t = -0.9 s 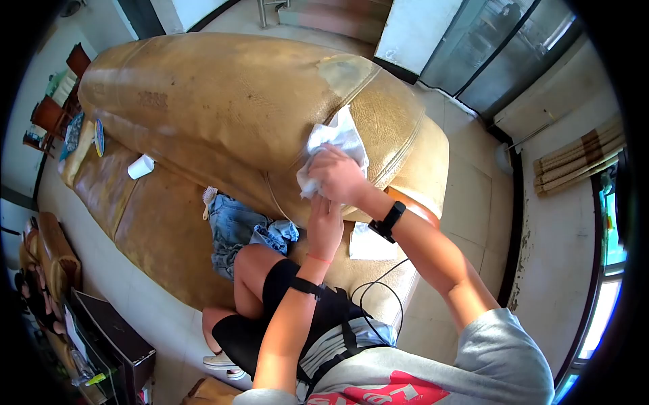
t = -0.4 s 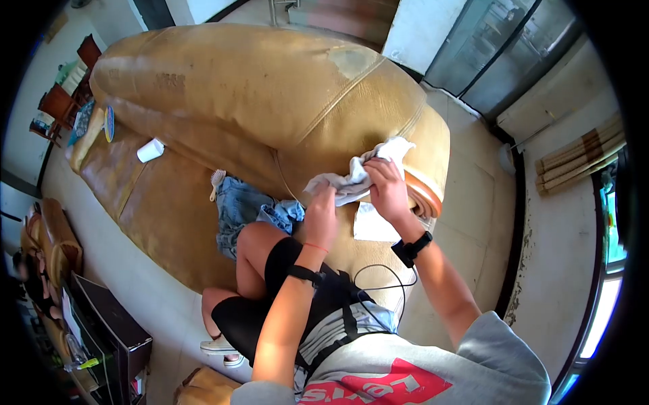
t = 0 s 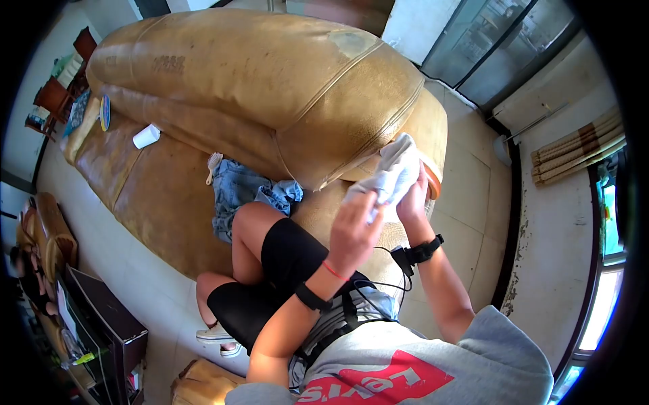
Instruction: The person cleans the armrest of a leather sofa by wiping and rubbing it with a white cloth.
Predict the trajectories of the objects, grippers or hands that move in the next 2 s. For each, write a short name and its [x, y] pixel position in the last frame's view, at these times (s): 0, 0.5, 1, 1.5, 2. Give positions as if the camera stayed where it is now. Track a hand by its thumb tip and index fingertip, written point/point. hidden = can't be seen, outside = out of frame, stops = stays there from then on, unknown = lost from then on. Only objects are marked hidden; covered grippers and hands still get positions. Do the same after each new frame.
white cloth: [389, 176] [368, 176] [351, 208] [350, 220] [349, 220]
left hand: [377, 215]/[380, 204] [358, 219]/[362, 202] [313, 183]/[314, 180] [325, 198]/[321, 192] [324, 191]/[320, 189]
right hand: [405, 166]/[403, 152] [384, 165]/[370, 156] [378, 196]/[379, 194] [366, 221]/[362, 218] [372, 249]/[367, 225]

